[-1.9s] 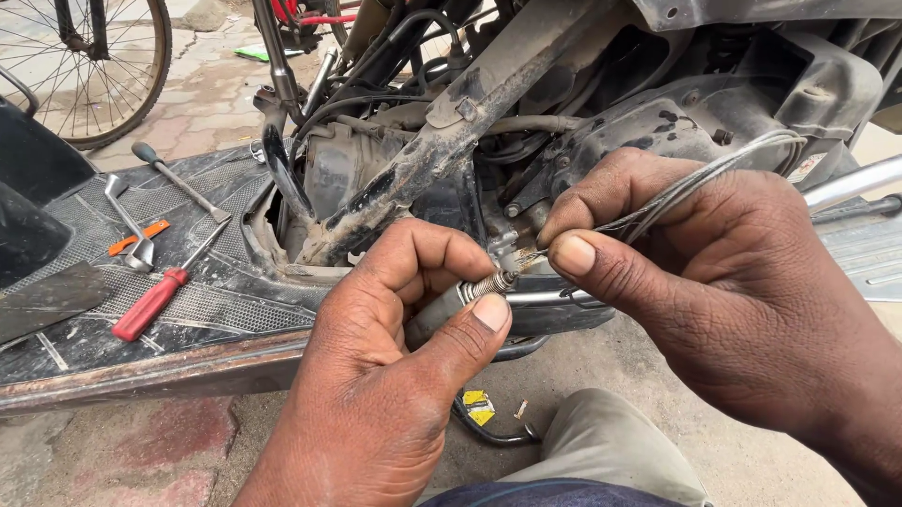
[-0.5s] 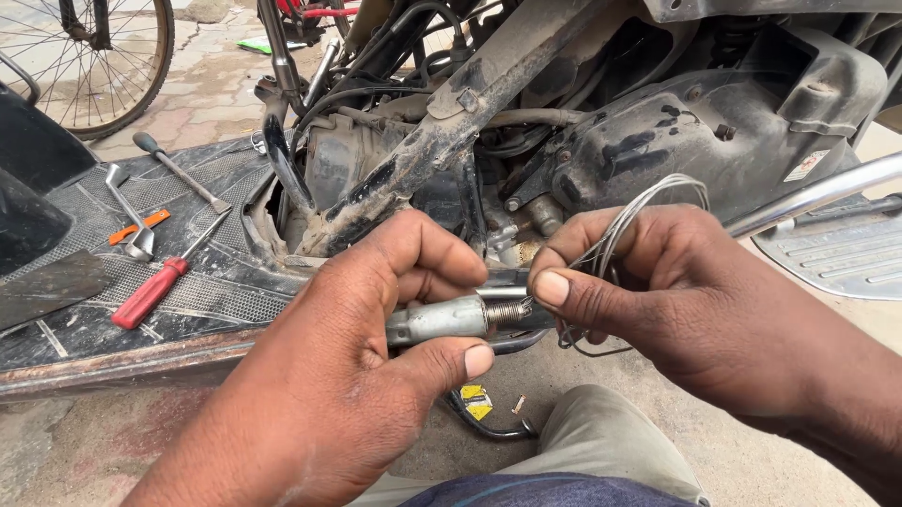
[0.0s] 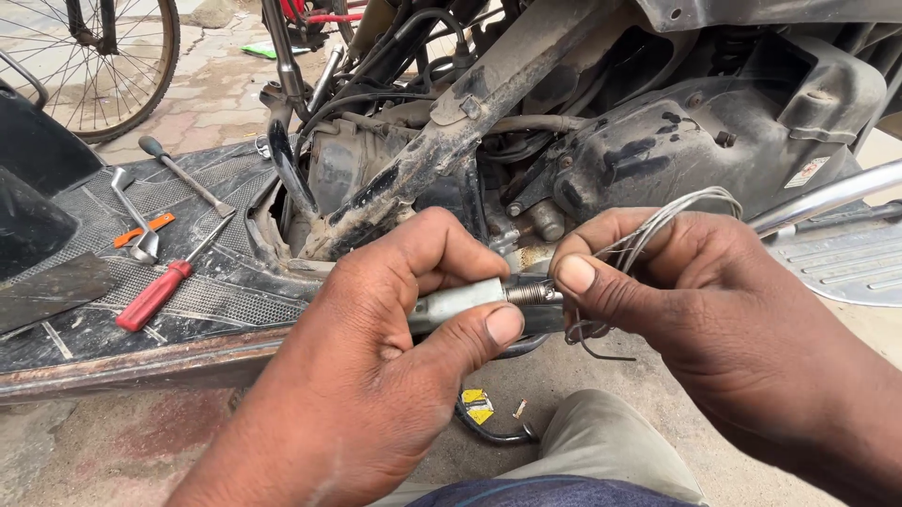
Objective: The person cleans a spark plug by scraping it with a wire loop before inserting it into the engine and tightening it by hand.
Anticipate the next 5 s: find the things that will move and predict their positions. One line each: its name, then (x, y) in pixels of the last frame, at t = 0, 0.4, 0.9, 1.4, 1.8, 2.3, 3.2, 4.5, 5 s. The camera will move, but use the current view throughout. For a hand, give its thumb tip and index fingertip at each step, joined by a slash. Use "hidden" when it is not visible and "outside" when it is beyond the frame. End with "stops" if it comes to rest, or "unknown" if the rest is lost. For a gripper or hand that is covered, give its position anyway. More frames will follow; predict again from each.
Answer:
spark plug: (527, 293) (531, 305) (268, 258) (237, 274) (269, 279) (314, 297) (333, 302) stops
silver tubular plug socket: (459, 303) (467, 307) hidden hidden hidden hidden (304, 334) stops
coiled steel wire loop: (648, 246) (614, 294) (566, 194) (428, 253) (345, 288) stops
left hand: (522, 325)/(498, 313) (515, 336)/(486, 306) (289, 277)/(292, 274) (242, 290)/(248, 293) (270, 287)/(273, 288) (308, 308)/(312, 308) (329, 312)/(331, 314) (335, 321)/(337, 323) (327, 321)/(331, 321)
right hand: (563, 279)/(553, 294) (571, 279)/(554, 313) (493, 240)/(501, 274) (271, 293)/(283, 283) (382, 262)/(383, 240) (549, 226)/(556, 204) (537, 224)/(536, 216) (548, 244)/(513, 193) (565, 195)/(571, 197)

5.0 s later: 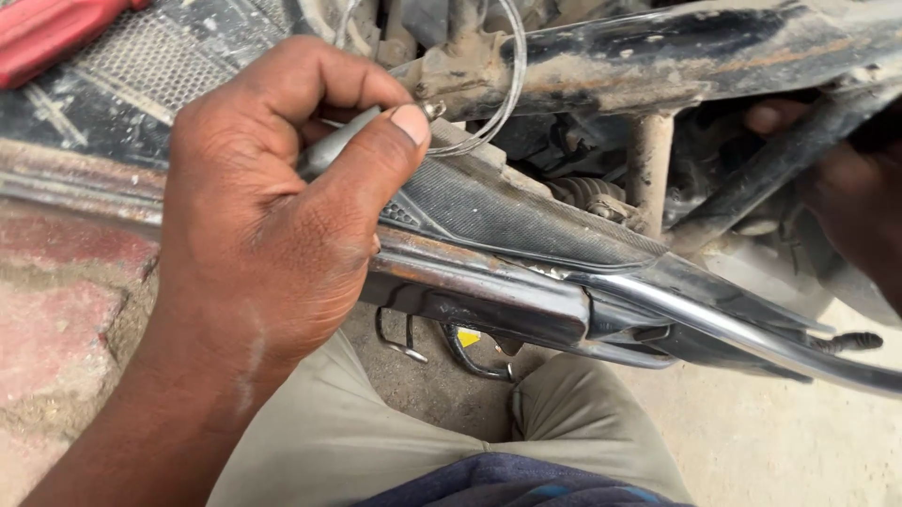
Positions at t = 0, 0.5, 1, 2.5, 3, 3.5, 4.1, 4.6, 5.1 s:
spark plug: (430, 110) (437, 107) (437, 114) (439, 111) (449, 125) (659, 116) outside outside (794, 19)
silver tubular plug socket: (338, 142) (347, 141) (345, 148) (352, 142) (365, 143) hidden hidden (686, 51) (743, 66)
left hand: (397, 130)/(397, 132) (421, 128)/(416, 137) (422, 130)/(420, 136) (425, 130)/(421, 141) (439, 135)/(436, 140) (560, 115)/(550, 129) outside/(864, 137) (723, 77)/outside (766, 80)/(770, 25)
right hand: (768, 119)/(761, 127) (777, 173)/(781, 131) (758, 135)/(758, 146) unknown

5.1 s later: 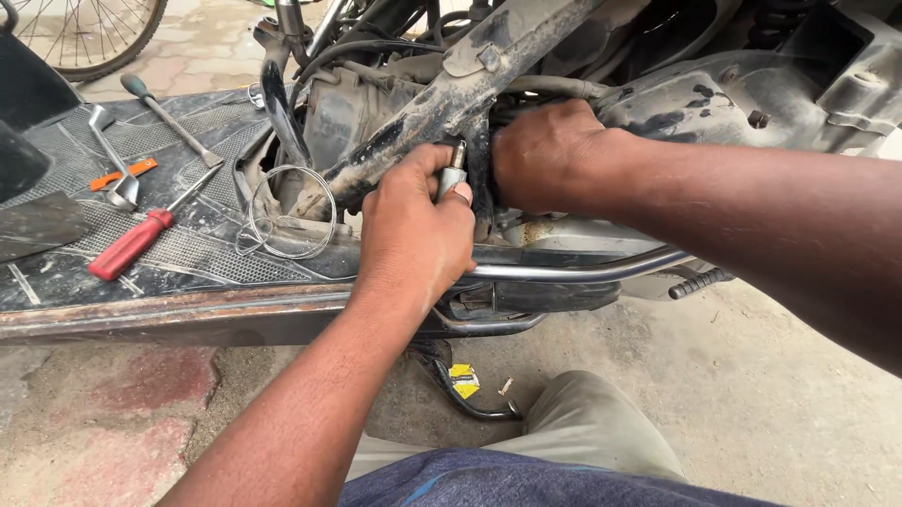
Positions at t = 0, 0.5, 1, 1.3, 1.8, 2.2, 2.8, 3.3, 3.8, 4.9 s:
spark plug: (458, 155) (458, 161) (446, 157) (467, 162) (539, 171) (521, 177) (517, 178) (523, 176) (518, 168) (515, 173)
silver tubular plug socket: (451, 182) (454, 180) (444, 184) (460, 190) (535, 193) (515, 198) (511, 198) (515, 196) hidden hidden
dark rubber hose: hidden hidden hidden (519, 117) (539, 114) (537, 146) (533, 146) (535, 151) (535, 137) (520, 152)
left hand: (460, 184)/(456, 159) (456, 185)/(452, 172) (460, 191)/(447, 176) (483, 189)/(468, 175) (542, 196)/(528, 183) (530, 207)/(510, 188) (529, 202)/(507, 180) (532, 200)/(508, 177) (523, 198)/(499, 169) (516, 201)/(493, 176)
right hand: (520, 189)/(533, 182) (515, 165)/(534, 171) (508, 124)/(518, 135) (518, 132)/(518, 110) (539, 126)/(531, 123) (539, 158)/(534, 142) (537, 158)/(532, 142) (548, 153)/(529, 149) (541, 149)/(524, 137) (528, 156)/(515, 141)

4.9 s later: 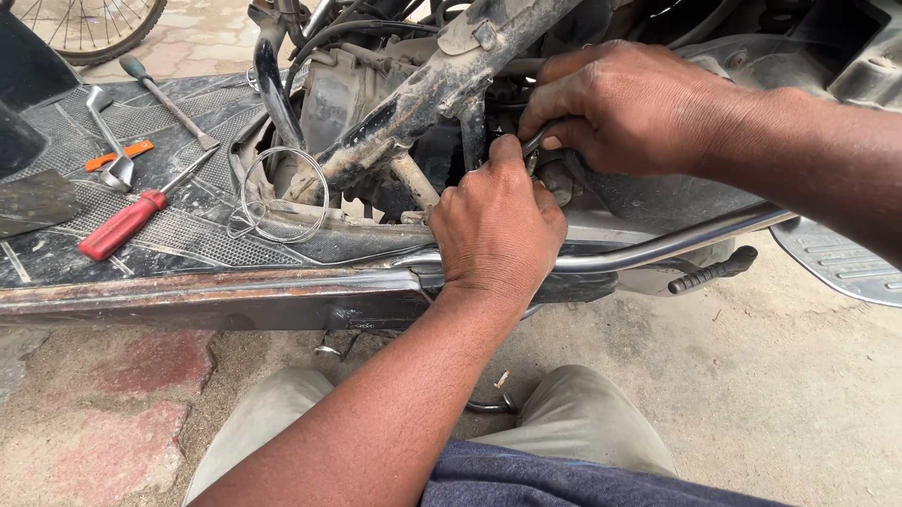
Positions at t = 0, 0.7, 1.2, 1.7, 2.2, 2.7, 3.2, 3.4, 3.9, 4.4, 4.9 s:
spark plug: (531, 163) (534, 162) (533, 162) (533, 165) (531, 167) (533, 170) (531, 172) (530, 172) (534, 172) (530, 168) (511, 121)
silver tubular plug socket: hidden hidden hidden hidden hidden hidden hidden hidden hidden (524, 189) (505, 153)
dark rubber hose: (537, 141) (545, 148) (547, 145) (547, 145) (544, 147) (542, 151) (544, 148) (540, 150) (544, 148) (542, 128) (563, 57)
left hand: (532, 192)/(509, 166) (536, 189)/(515, 171) (537, 189)/(516, 169) (537, 194)/(516, 166) (535, 195)/(514, 168) (537, 195)/(516, 167) (534, 200)/(515, 171) (531, 200)/(514, 173) (536, 201)/(516, 172) (538, 194)/(517, 171) (526, 150)/(505, 137)
right hand: (546, 145)/(533, 130) (554, 140)/(550, 127) (559, 133)/(543, 127) (558, 139)/(543, 133) (557, 146)/(542, 140) (552, 150)/(536, 145) (555, 146)/(541, 137) (551, 148)/(535, 139) (555, 150)/(539, 138) (550, 149)/(543, 119) (547, 73)/(562, 74)

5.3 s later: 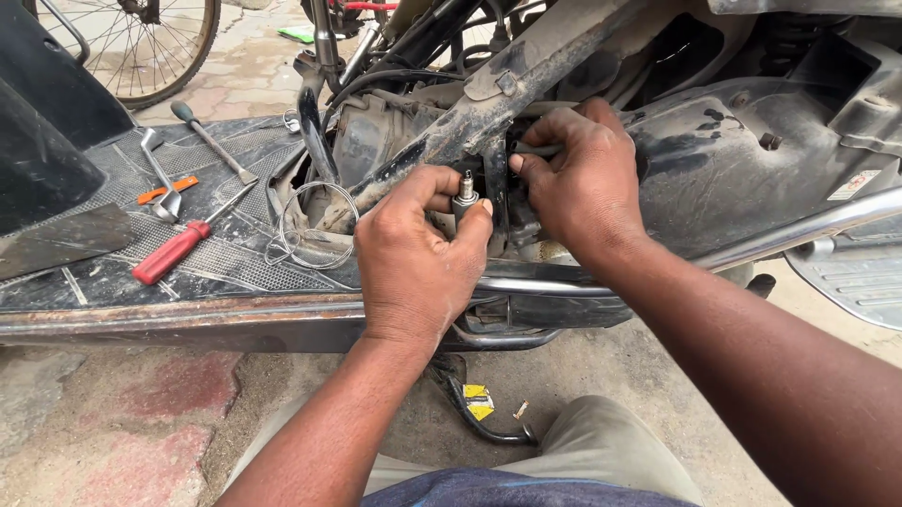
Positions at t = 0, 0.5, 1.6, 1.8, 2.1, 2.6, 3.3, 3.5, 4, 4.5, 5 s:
spark plug: (467, 189) (454, 196) (103, 358) (115, 338) (176, 267) (429, 53) hidden hidden hidden hidden hidden
silver tubular plug socket: (464, 213) (450, 218) (116, 396) (120, 369) (174, 307) (440, 125) (496, 183) (507, 195) (512, 198) hidden hidden
coiled steel wire loop: (316, 225) (316, 225) (316, 225) (277, 279) (336, 351) (709, 314) (818, 311) (826, 305) (841, 286) (724, 312) (693, 401)
dark rubber hose: (536, 148) (524, 152) hidden hidden hidden (572, 162) stops
left hand: (483, 203)/(462, 187) (468, 213)/(453, 195) (128, 374)/(114, 351) (137, 356)/(127, 333) (199, 296)/(189, 268) (454, 90)/(442, 74) (495, 159)/(505, 167) (528, 171)/(521, 187) (531, 176)/(524, 196) (457, 132)/(464, 131) (341, 104)/(339, 109)
right hand: (517, 165)/(533, 145) (518, 171)/(514, 139) (273, 230)/(255, 216) (296, 249)/(294, 242) (368, 299)/(377, 296) (689, 257)/(679, 255) (680, 274)/(658, 280) (669, 270)/(645, 279) (680, 269)/(655, 274) (679, 282)/(666, 281) (673, 361)/(662, 356)

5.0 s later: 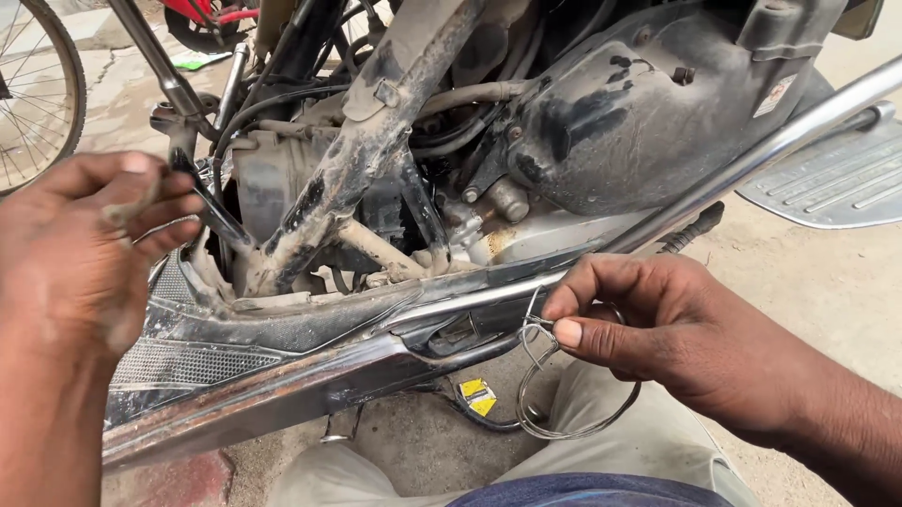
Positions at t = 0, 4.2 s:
left hand: (152, 166)/(156, 170) (371, 264)/(366, 274)
right hand: (564, 332)/(559, 326) outside

